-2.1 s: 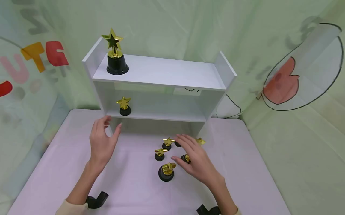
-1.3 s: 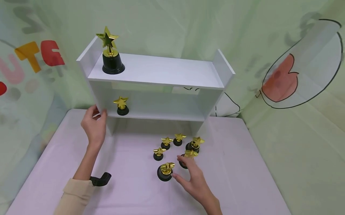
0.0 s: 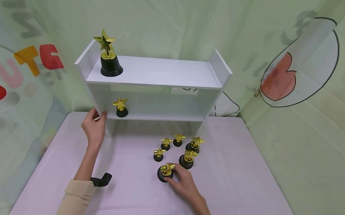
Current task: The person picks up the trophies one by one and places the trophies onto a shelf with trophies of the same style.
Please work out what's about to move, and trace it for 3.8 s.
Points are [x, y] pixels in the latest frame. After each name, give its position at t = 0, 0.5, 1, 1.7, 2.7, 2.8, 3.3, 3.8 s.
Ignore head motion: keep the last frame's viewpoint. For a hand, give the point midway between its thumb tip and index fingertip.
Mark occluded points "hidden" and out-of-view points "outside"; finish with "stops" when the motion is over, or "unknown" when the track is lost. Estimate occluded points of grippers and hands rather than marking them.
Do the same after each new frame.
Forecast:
large gold star trophy with black base: [166, 172] [166, 172] [168, 172] [168, 166] [166, 142] [165, 139] [159, 121] [152, 88]
right hand: [174, 173] [174, 173] [176, 176] [176, 169] [174, 146] [174, 143] [167, 126] [162, 95]

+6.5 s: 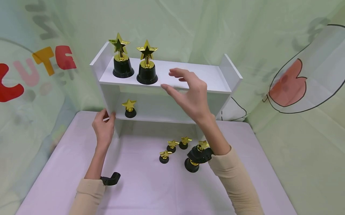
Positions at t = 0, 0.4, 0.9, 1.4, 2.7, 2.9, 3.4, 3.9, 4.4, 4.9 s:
right hand: [175, 79] [183, 103] [193, 126] [202, 147] [204, 163] stops

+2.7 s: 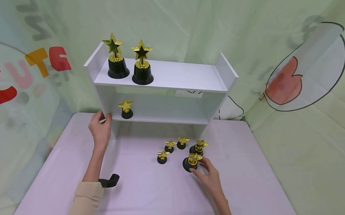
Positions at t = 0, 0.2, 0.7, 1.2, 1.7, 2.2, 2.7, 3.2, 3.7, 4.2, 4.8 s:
large gold star trophy with black base: [192, 162] [192, 162] [192, 162] [193, 162] [193, 163] [192, 161] [191, 157] [188, 152] [186, 140] [184, 105] [175, 70]
right hand: [201, 163] [200, 164] [200, 163] [201, 164] [201, 164] [200, 164] [199, 161] [195, 156] [194, 144] [192, 110] [182, 75]

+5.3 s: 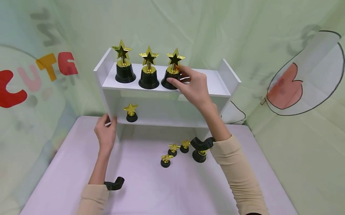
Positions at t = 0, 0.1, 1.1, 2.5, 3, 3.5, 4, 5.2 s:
right hand: [180, 74] [179, 74] [194, 81] [206, 133] [213, 143] [214, 149] [209, 152] [211, 156]

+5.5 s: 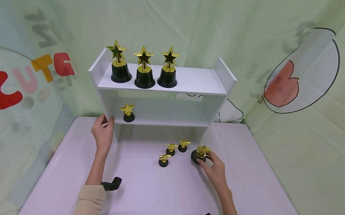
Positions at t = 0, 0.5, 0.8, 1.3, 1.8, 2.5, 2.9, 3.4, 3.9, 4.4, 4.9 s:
large gold star trophy with black base: [201, 154] [199, 153] [197, 150] [197, 136] [199, 118] [204, 88] [198, 76] [195, 72] stops
right hand: [209, 156] [208, 155] [206, 151] [205, 137] [208, 122] [212, 93] [207, 81] [204, 77] [207, 75] [213, 88] [198, 121]

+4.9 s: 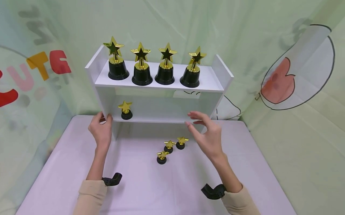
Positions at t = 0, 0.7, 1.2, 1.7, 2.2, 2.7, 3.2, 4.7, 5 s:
small gold star trophy with black base: [162, 158] [162, 158] [162, 158] [161, 156] [162, 157] [162, 154] [158, 142] [143, 113] [142, 111]
right hand: [196, 118] [180, 148] [174, 153] [170, 155] [171, 155] [172, 152] [168, 139] [151, 109] [150, 108]

